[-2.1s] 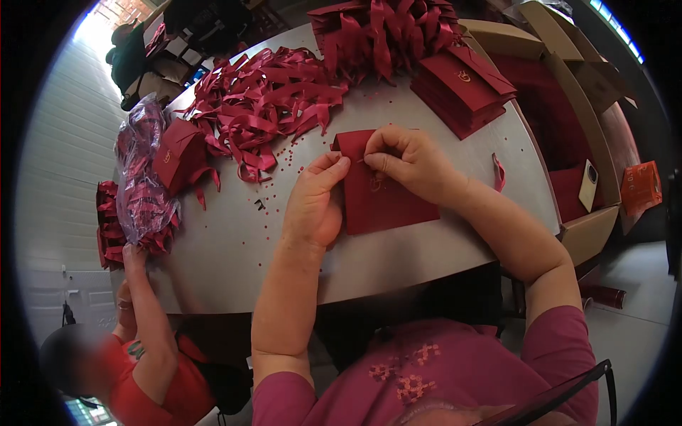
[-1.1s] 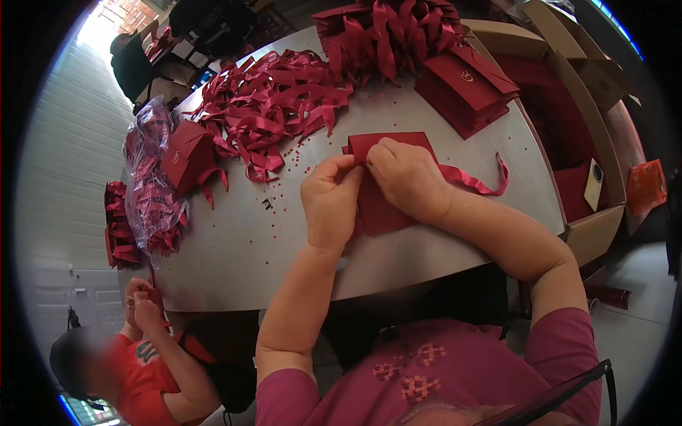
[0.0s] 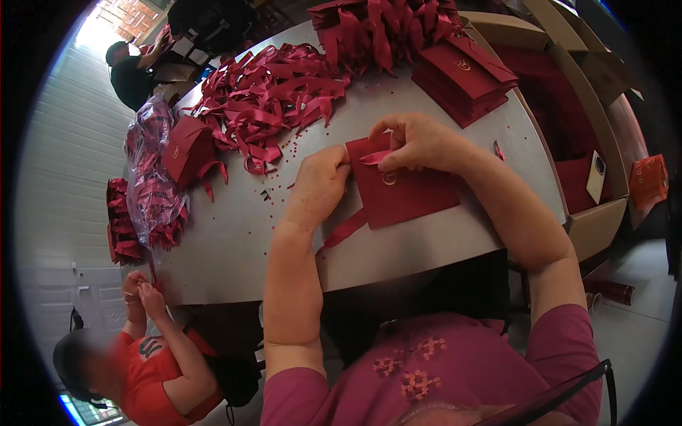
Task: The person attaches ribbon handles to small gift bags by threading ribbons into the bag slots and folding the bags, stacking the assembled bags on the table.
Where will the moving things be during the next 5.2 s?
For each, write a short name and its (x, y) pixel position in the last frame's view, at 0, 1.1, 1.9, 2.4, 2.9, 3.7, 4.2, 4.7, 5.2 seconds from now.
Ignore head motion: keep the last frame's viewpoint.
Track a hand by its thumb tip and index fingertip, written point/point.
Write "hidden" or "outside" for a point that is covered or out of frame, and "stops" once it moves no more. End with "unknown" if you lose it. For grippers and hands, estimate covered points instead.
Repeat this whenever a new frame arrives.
red paper gift bag: (402, 179) (384, 161) (385, 154) (394, 147) (397, 142) (408, 148) (405, 155) (400, 152) (392, 150)
red satin ribbon: (375, 159) (364, 152) (403, 138) (369, 145) (410, 118) (421, 123) (394, 125) (399, 120) (396, 114)
left hand: (345, 167)/(344, 165) (330, 157)/(324, 159) (332, 175)/(321, 183) (359, 173)/(359, 166) (365, 166)/(357, 162) (374, 167)/(371, 162) (367, 167)/(372, 151) (369, 166)/(365, 170) (362, 163)/(363, 156)
right hand: (383, 164)/(377, 143) (394, 168)/(381, 167) (429, 81)/(420, 73) (395, 166)/(388, 159) (447, 68)/(443, 61) (392, 161)/(396, 156) (392, 164)/(395, 165) (392, 164)/(393, 165) (390, 170)/(391, 168)

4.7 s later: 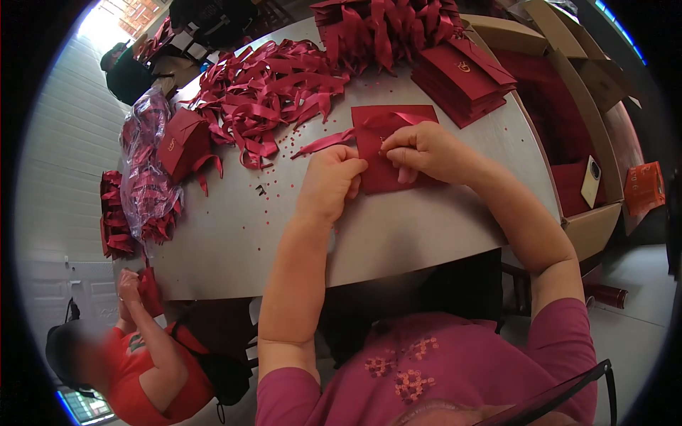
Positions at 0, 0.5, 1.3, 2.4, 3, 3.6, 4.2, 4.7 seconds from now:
red satin ribbon: (399, 117) (395, 111) (406, 113) (394, 146) (397, 122) (396, 127) (391, 134) (364, 142)
left hand: (367, 163)/(362, 166) (360, 159)/(361, 152) (375, 163)/(377, 160) (368, 166)/(374, 165) (337, 149)/(336, 145) (341, 159)/(339, 155) (334, 167)/(330, 163) (307, 186)/(303, 184)
right hand: (389, 162)/(391, 162) (388, 167)/(389, 165) (386, 164)/(391, 159) (407, 123)/(415, 106) (398, 140)/(388, 97) (410, 117)/(394, 82) (407, 107)/(392, 92) (395, 119)/(380, 106)

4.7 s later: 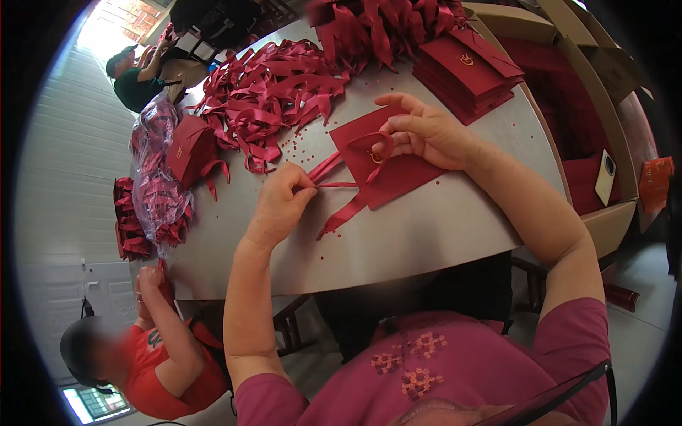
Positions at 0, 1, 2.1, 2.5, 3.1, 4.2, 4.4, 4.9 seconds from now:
red paper gift bag: (388, 155) (379, 156) outside outside outside stops
red satin ribbon: (362, 145) (353, 176) (376, 12) outside hidden hidden hidden hidden
red paper gift bag: (471, 60) (471, 60) (471, 60) (471, 60) (468, 60) (477, 125) (420, 158) (409, 160)
left hand: (309, 191)/(304, 189) (348, 138)/(343, 139) (359, 132)/(366, 144) (373, 139)/(376, 150) (374, 140)/(376, 150) (392, 146)/(398, 151) (379, 146)/(370, 142) (373, 161)/(355, 149)
right hand: (392, 121)/(378, 107) (385, 154)/(376, 138) outside outside (465, 33)/(459, 6) (484, 108)/(502, 79) (414, 144)/(432, 111) (330, 113)/(319, 116)

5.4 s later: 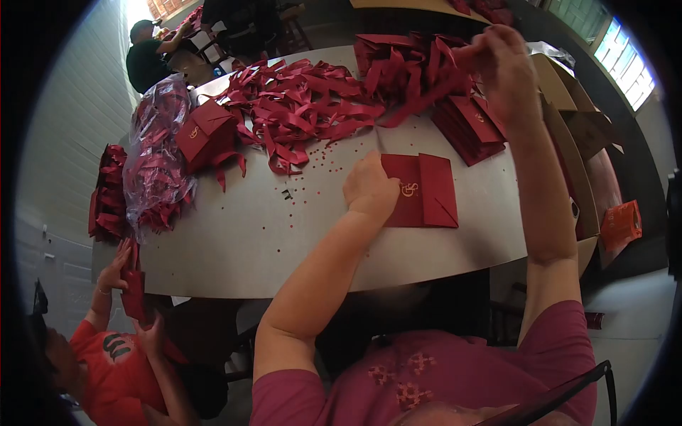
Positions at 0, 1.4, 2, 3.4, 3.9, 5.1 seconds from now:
red paper gift bag: (418, 191) (429, 194) (437, 188) (443, 200) (427, 192) (432, 195)
red satin ribbon: (428, 96) (423, 175) (433, 180) (421, 171) (468, 184) (409, 162)
left hand: (392, 181)/(376, 164) (395, 167)/(400, 168) (404, 162)/(409, 159) (403, 176)/(402, 173) (383, 170)/(381, 169) (362, 172)/(359, 167)
right hand: (489, 33)/(484, 28) (419, 171)/(417, 168) (427, 164)/(425, 165) (422, 179)/(417, 169) (514, 196)/(507, 187) (432, 169)/(435, 166)

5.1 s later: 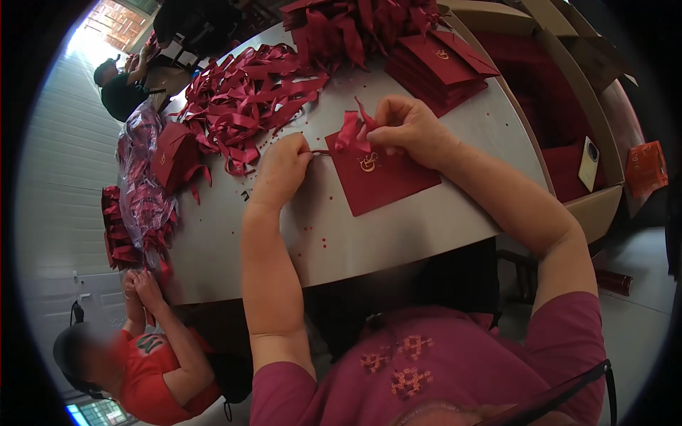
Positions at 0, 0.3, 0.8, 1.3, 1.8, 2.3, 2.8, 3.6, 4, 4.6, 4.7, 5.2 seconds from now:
red paper gift bag: (383, 166) (386, 169) (391, 157) (384, 155) (390, 150) (384, 146) (386, 149) (387, 139) (392, 143) (395, 142) stops
red satin ribbon: (351, 132) (350, 132) (366, 116) (363, 109) (369, 103) (372, 96) (371, 103) (372, 90) (368, 94) (388, 93) (381, 103) (373, 116)
left hand: (306, 155)/(303, 151) (330, 179)/(323, 187) (348, 169)/(342, 165) (354, 167)/(346, 163) (344, 156)/(344, 149) (342, 156)/(342, 144) (352, 161)/(348, 156) (344, 159)/(350, 150) (351, 169)/(361, 158) (354, 170)/(358, 163) (356, 170)/(360, 163) (329, 148)/(325, 145)
right hand: (372, 136)/(376, 132) (367, 137)/(358, 129) (367, 141)/(363, 138) (370, 128)/(367, 124) (372, 140)/(366, 137) (374, 151)/(369, 148) (374, 164)/(372, 161) (368, 159)/(363, 154) (381, 110)/(387, 108) (396, 91)/(405, 98) (397, 93)/(402, 101) (388, 108)/(380, 91)

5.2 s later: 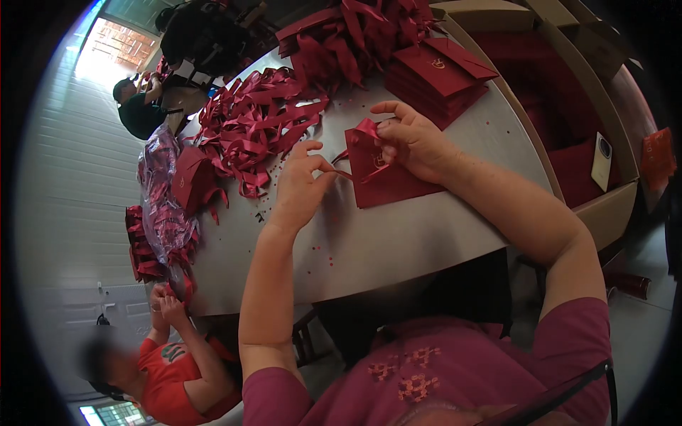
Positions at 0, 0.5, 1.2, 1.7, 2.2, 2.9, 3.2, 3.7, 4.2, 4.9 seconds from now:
red paper gift bag: (393, 164) (393, 161) (391, 154) (391, 154) (390, 159) (391, 158) (389, 159) (318, 169) (376, 190) (367, 180)
red satin ribbon: (369, 138) (377, 135) (374, 144) (374, 140) (371, 149) (356, 163) (353, 164) (273, 200) (318, 195) (311, 164)
red satin ribbon: hidden hidden hidden hidden hidden hidden hidden (299, 115) (288, 133) (321, 113)
left hand: (330, 172)/(326, 170) (337, 173)/(332, 170) (321, 176)/(316, 172) (334, 155)/(334, 144) (327, 173)/(332, 160) (296, 179)/(299, 175) (291, 183)/(290, 180) (241, 233)/(243, 235) (323, 203)/(309, 217) (339, 182)/(336, 172)
right hand: (380, 130)/(374, 112) (389, 116)/(380, 102) (381, 119)/(379, 110) (381, 121)/(376, 113) (376, 126)/(371, 120) (375, 127)/(373, 122) (364, 155)/(365, 132) (369, 162)/(350, 155) (308, 131)/(303, 126) (316, 69)/(310, 59)

